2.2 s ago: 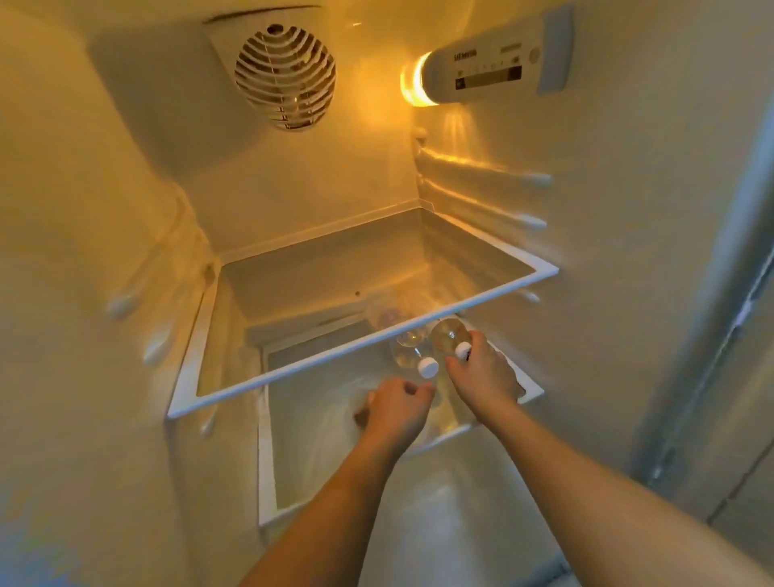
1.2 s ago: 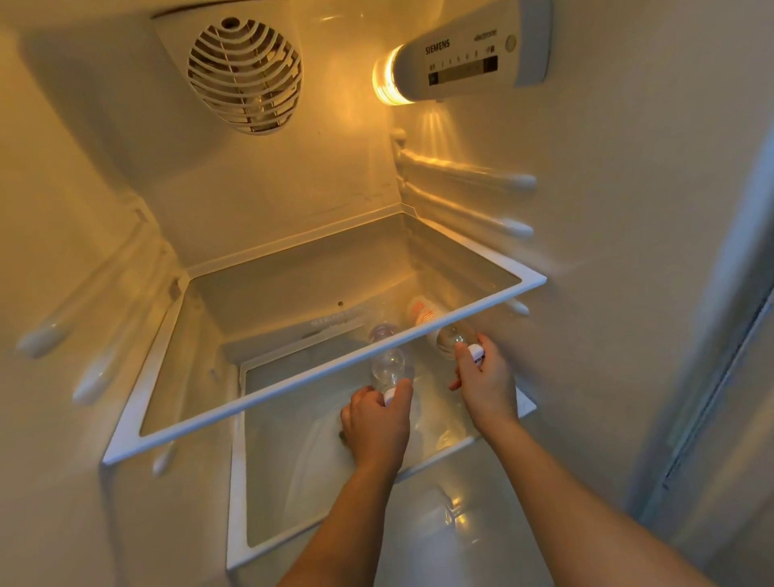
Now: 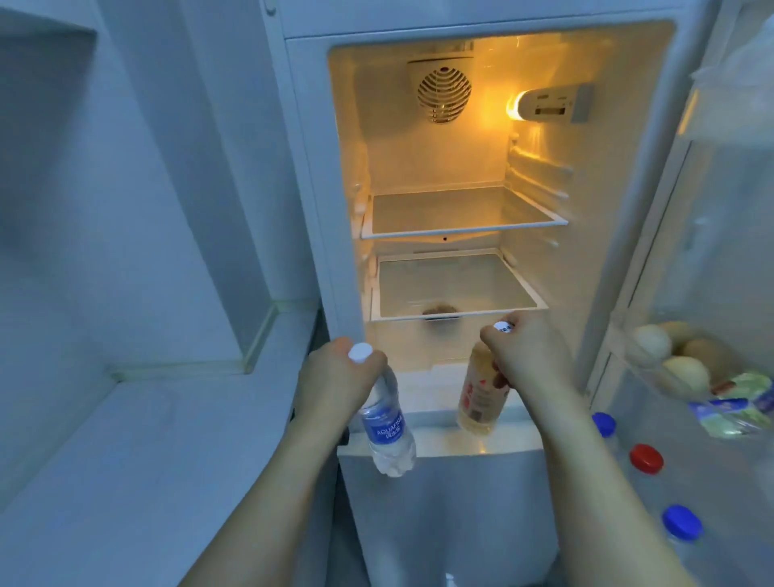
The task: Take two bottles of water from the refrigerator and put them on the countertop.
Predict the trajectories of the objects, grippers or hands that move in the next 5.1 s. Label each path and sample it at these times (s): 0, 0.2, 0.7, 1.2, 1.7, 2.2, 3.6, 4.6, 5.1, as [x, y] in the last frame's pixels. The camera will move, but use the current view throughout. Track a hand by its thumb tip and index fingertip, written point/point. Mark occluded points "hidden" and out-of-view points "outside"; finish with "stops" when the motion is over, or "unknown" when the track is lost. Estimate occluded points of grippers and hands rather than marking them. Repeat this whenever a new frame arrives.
clear water bottle with white cap and blue label: [383, 418] [351, 469] outside hidden hidden hidden hidden hidden hidden
yellowish drink bottle with white cap and red-lettered label: [485, 385] [454, 437] [381, 561] outside hidden hidden hidden hidden hidden
left hand: [370, 352]/[346, 368] [341, 400]/[316, 418] outside unknown
right hand: [497, 334]/[501, 346] [452, 374]/[453, 377] [371, 506]/[372, 505] outside unknown

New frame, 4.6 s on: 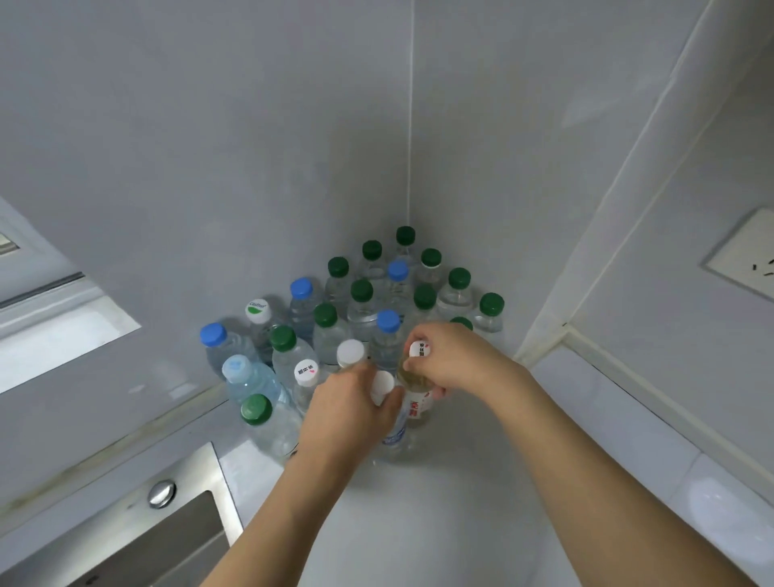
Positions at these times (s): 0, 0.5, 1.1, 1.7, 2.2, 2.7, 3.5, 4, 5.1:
clear water bottle with white cap and blue label: [392, 424] [386, 424] [375, 410] stops
left hand: [399, 380]/[373, 385] [401, 388]/[378, 381] [604, 464]/[560, 384] outside unknown
right hand: [407, 361]/[406, 353] [412, 388]/[416, 329] outside/[773, 489] unknown

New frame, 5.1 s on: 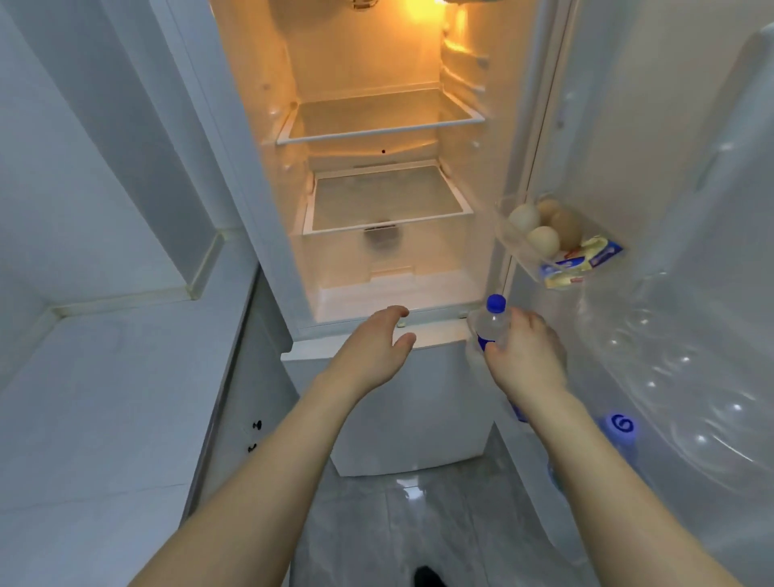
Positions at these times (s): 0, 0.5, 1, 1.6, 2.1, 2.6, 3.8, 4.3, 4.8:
small water bottle with blue cap and blue label: [491, 329] [491, 329] [493, 325] [411, 294] [216, 458] outside hidden hidden hidden
clear water bottle with red cap: hidden [514, 338] [522, 346] [468, 299] [305, 411] outside hidden hidden hidden
left hand: [409, 328]/[405, 305] [479, 300]/[482, 283] [492, 309]/[490, 299] [402, 285]/[393, 274] [200, 439]/[183, 436] outside unknown
right hand: [496, 345]/[508, 326] [519, 311]/[529, 308] [529, 319]/[528, 319] [479, 296]/[487, 282] [301, 386]/[312, 381] outside unknown

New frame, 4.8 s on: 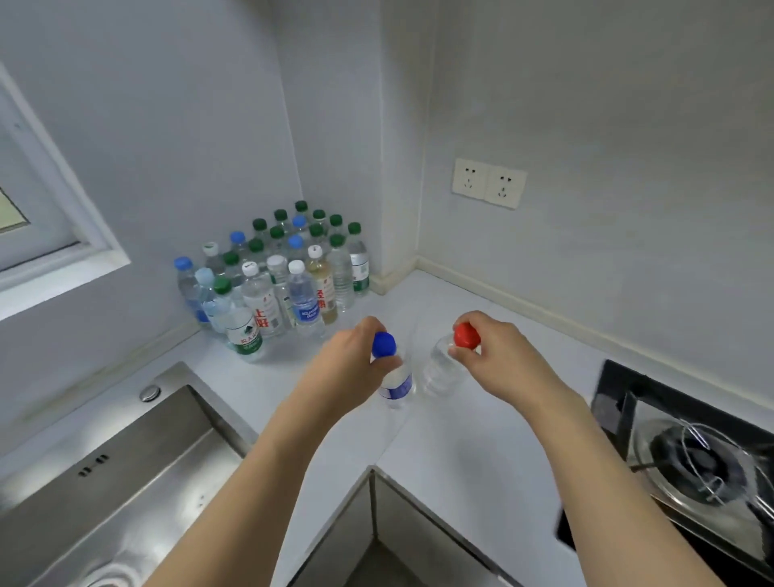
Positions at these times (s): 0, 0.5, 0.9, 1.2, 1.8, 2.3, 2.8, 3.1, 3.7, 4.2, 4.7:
small water bottle with blue cap and blue label: [393, 373] [271, 338] [241, 334] [248, 330] [252, 334] [255, 337] [259, 341] [259, 341] hidden hidden hidden
clear water bottle with red cap: [446, 363] [323, 332] [284, 327] [283, 329] [275, 326] [274, 327] [274, 327] [274, 327] hidden hidden hidden
left hand: [396, 352]/[381, 341] [274, 329]/[264, 320] [243, 326]/[237, 319] [250, 325]/[246, 317] [254, 329]/[250, 318] [258, 321]/[249, 305] [400, 331]/[395, 301] [480, 339]/[481, 309] [670, 457]/[696, 421] outside unknown
right hand: [450, 345]/[454, 332] [315, 316]/[320, 306] [273, 311]/[279, 303] [273, 312]/[274, 302] [269, 311]/[265, 295] [298, 316]/[304, 284] [437, 342]/[448, 312] [521, 365]/[542, 336] [734, 527]/outside outside unknown

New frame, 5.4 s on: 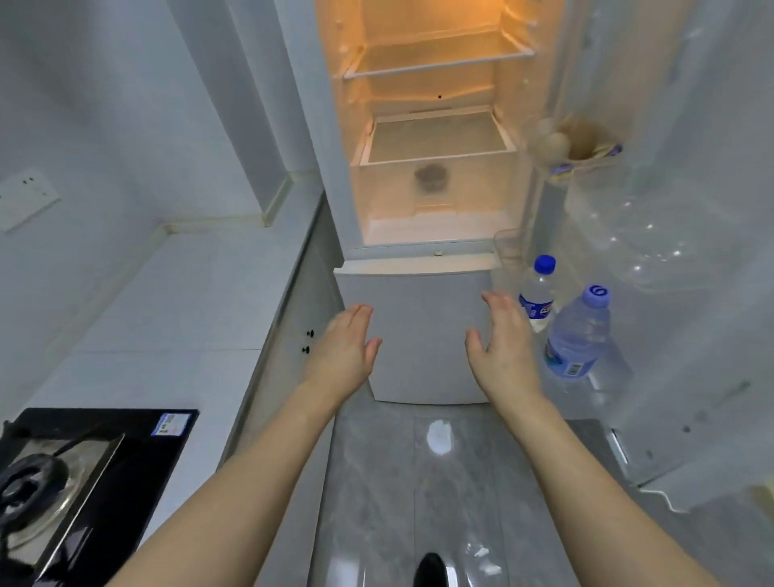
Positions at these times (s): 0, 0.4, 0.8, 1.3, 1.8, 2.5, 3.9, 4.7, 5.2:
small water bottle with blue cap and blue label: [537, 294] [537, 294] [537, 294] [544, 293] [547, 301] [525, 253] [316, 488] outside hidden
bluish water bottle with lavender logo cap: [577, 336] [577, 333] [577, 329] [581, 328] [584, 332] [576, 309] [363, 420] outside hidden
left hand: [374, 337]/[366, 306] [440, 311]/[433, 282] [486, 293]/[481, 268] [555, 263]/[560, 247] [557, 282]/[553, 273] [519, 243]/[509, 229] [305, 470]/[288, 465] unknown
right hand: [474, 329]/[485, 295] [554, 306]/[569, 271] [570, 292]/[574, 297] [577, 295]/[584, 290] [578, 301]/[584, 314] [565, 284]/[566, 281] [332, 395]/[341, 387] outside unknown

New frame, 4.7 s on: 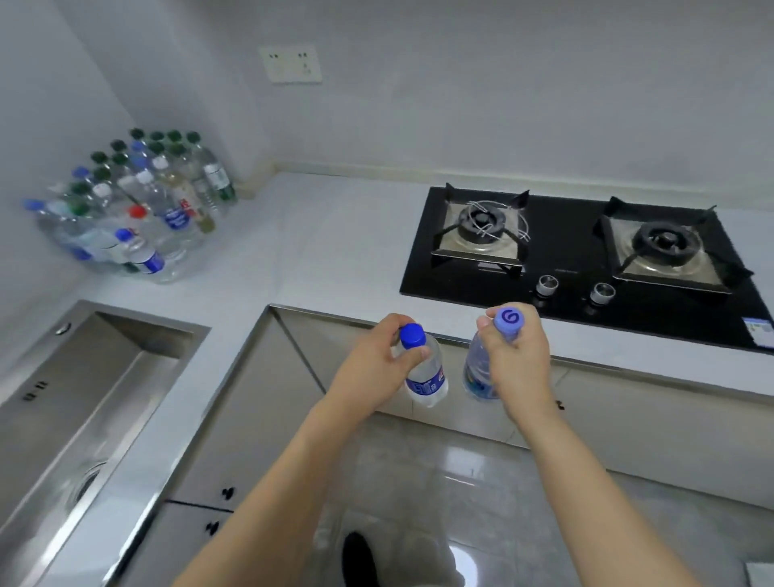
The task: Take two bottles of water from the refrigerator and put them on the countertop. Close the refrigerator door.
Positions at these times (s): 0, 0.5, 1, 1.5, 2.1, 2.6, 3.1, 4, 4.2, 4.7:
small water bottle with blue cap and blue label: [422, 367] [267, 330] [284, 277] [271, 239] [230, 205] [219, 204] [213, 212] stops
bluish water bottle with lavender logo cap: [489, 358] [329, 313] [324, 255] [307, 218] [255, 175] [232, 177] [216, 178] stops
left hand: [425, 347]/[419, 332] [257, 311]/[254, 297] [275, 255]/[270, 244] [260, 215]/[254, 207] [221, 181]/[214, 175] [209, 180]/[201, 177] [203, 189]/[196, 185] [205, 177]/[190, 167] [226, 160]/[213, 149] [298, 154]/[289, 140]
right hand: [483, 316]/[491, 314] [312, 276]/[321, 270] [309, 227]/[314, 221] [293, 194]/[297, 190] [238, 155]/[244, 153] [216, 162]/[219, 158] [202, 168]/[203, 161] [225, 155]/[234, 144] [254, 149]/[263, 135] [328, 152]/[341, 137]

